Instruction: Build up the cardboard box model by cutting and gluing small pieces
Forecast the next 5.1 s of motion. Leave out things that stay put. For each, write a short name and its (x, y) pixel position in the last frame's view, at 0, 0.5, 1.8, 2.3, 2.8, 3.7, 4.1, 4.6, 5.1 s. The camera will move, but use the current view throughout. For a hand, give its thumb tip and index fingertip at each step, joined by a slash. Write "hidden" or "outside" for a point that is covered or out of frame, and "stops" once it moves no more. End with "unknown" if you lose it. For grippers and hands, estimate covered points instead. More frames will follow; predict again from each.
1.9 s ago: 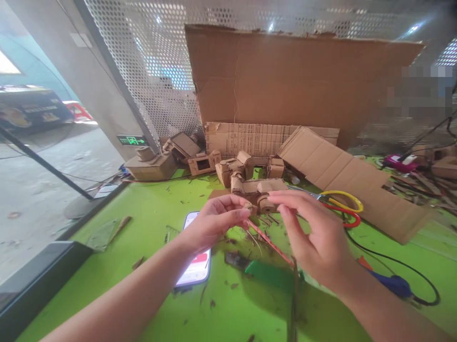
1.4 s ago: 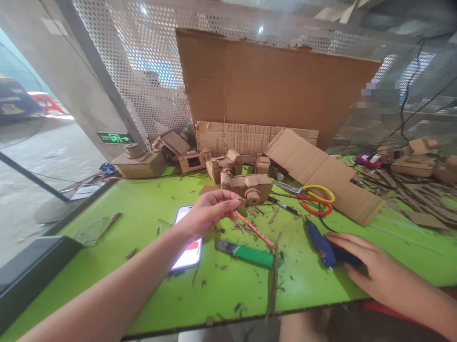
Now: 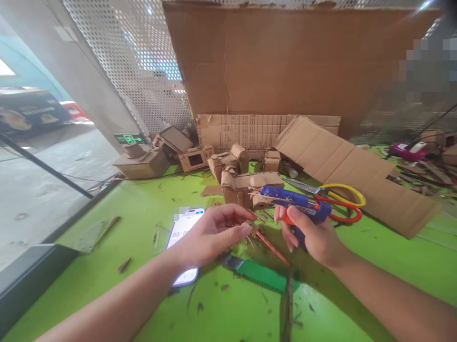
blue hot glue gun: (298, 204) (298, 203) (283, 214) (280, 217) (278, 218) (290, 206) (278, 215) (273, 217) (271, 220)
left hand: (252, 230)/(256, 224) (251, 229)/(248, 237) (243, 205)/(244, 213) (243, 208)/(243, 214) (243, 209)/(241, 217) (244, 210)/(240, 216) (248, 212)/(246, 220) (249, 216)/(246, 225) (254, 220)/(248, 231)
right hand: (288, 209)/(278, 223) (288, 207)/(280, 219) (273, 227)/(271, 221) (269, 228)/(271, 230) (266, 229)/(272, 231) (283, 209)/(270, 219) (270, 223)/(277, 237) (264, 226)/(266, 228) (261, 230)/(266, 230)

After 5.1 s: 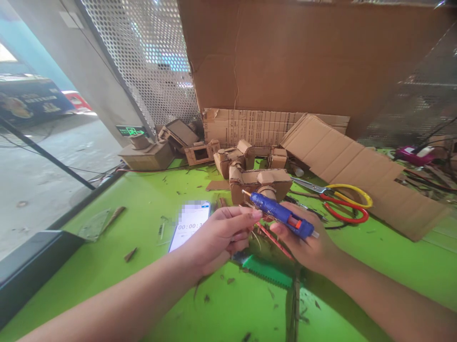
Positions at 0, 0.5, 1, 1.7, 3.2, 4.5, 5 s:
blue hot glue gun: (283, 215) (288, 217) (303, 205) (299, 205) (295, 208) (290, 218) (302, 209)
left hand: (264, 215)/(257, 226) (263, 217)/(254, 226) (239, 203)/(232, 209) (198, 169)/(199, 175) (255, 227)/(266, 201) (263, 210)/(260, 219) (250, 207)/(252, 206)
right hand: (269, 225)/(274, 226) (274, 229)/(273, 225) (293, 213)/(281, 214) (289, 214)/(279, 215) (285, 216)/(276, 219) (276, 232)/(274, 226) (291, 224)/(280, 214)

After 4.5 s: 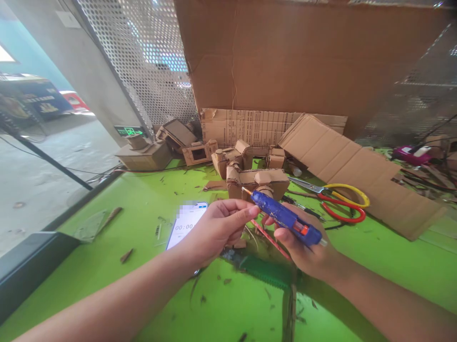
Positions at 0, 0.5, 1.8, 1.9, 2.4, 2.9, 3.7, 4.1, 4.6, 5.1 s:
blue hot glue gun: (286, 218) (298, 209) (288, 216) (293, 212) (284, 219) (295, 205) stops
left hand: (260, 211)/(257, 219) (247, 207)/(249, 206) (261, 211)/(258, 219) (261, 212)/(256, 218) (260, 212)/(258, 223) (263, 219)/(258, 224) (265, 217)/(249, 233) (267, 224)/(264, 228) (262, 213)/(258, 235) (265, 217)/(258, 239)
right hand: (272, 232)/(270, 226) (288, 224)/(276, 214) (279, 232)/(272, 223) (282, 230)/(272, 219) (273, 239)/(269, 228) (293, 217)/(274, 218) (293, 211)/(273, 214) (294, 210)/(273, 214) stops

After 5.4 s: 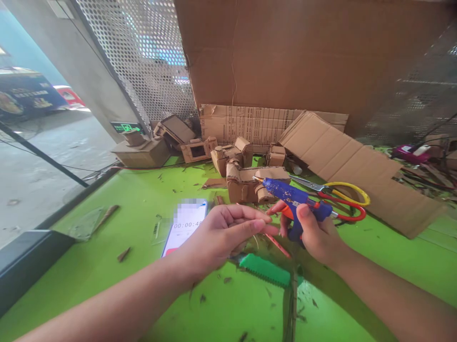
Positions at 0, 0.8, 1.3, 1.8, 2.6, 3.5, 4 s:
blue hot glue gun: (296, 201) (296, 201) (295, 201) (294, 201) (287, 212) (288, 211) (291, 203)
left hand: (270, 221)/(273, 229) outside outside (300, 330)/(299, 335) (269, 240)/(280, 231) (263, 247)/(262, 249) outside
right hand: (296, 205)/(274, 215) (295, 205)/(274, 216) (294, 206)/(272, 217) (294, 206)/(273, 217) (281, 226)/(277, 236) (283, 226)/(269, 223) (287, 211)/(271, 215)

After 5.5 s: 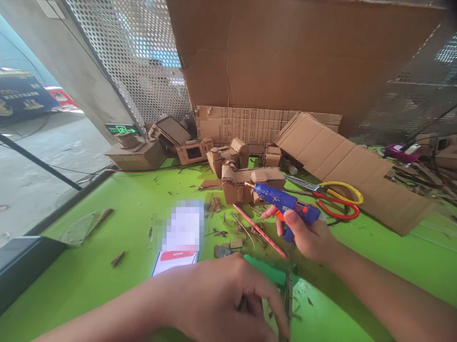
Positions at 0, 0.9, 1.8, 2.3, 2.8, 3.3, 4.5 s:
blue hot glue gun: (286, 204) (284, 214) (310, 198) (324, 195) (311, 199) (310, 200) (304, 221)
small cardboard roll: hidden (239, 246) hidden hidden hidden hidden (240, 199)
left hand: outside (263, 245)/(240, 260) (237, 211)/(242, 203) (232, 199)/(229, 219) (237, 223)/(243, 233) (251, 213)/(244, 213) (242, 194)/(241, 197)
right hand: (282, 213)/(267, 219) (276, 225)/(297, 228) (297, 209)/(288, 207) (318, 205)/(295, 206) (299, 209)/(284, 206) (298, 210)/(286, 206) (298, 239)/(295, 241)

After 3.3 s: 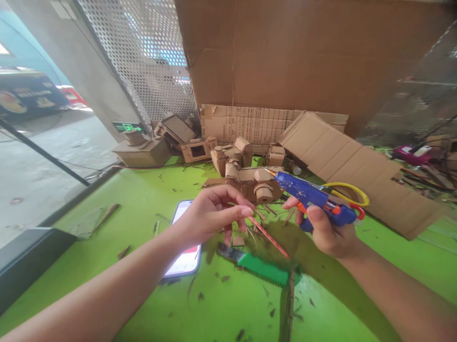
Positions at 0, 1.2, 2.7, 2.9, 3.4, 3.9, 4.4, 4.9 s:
blue hot glue gun: (314, 199) (306, 220) (304, 218) (304, 219) (307, 217) (303, 221) (306, 210) (315, 221)
left hand: (254, 212)/(247, 211) (245, 192)/(245, 195) (240, 188)/(241, 190) (242, 190)/(243, 191) (244, 192)/(245, 196) (242, 189)/(242, 192) (240, 189)/(245, 194) (240, 191)/(242, 196)
right hand: (302, 210)/(289, 205) (302, 238)/(298, 241) (291, 230)/(305, 240) (292, 233)/(308, 241) (294, 230)/(306, 239) (290, 234)/(306, 242) (295, 220)/(301, 233) (307, 230)/(309, 219)

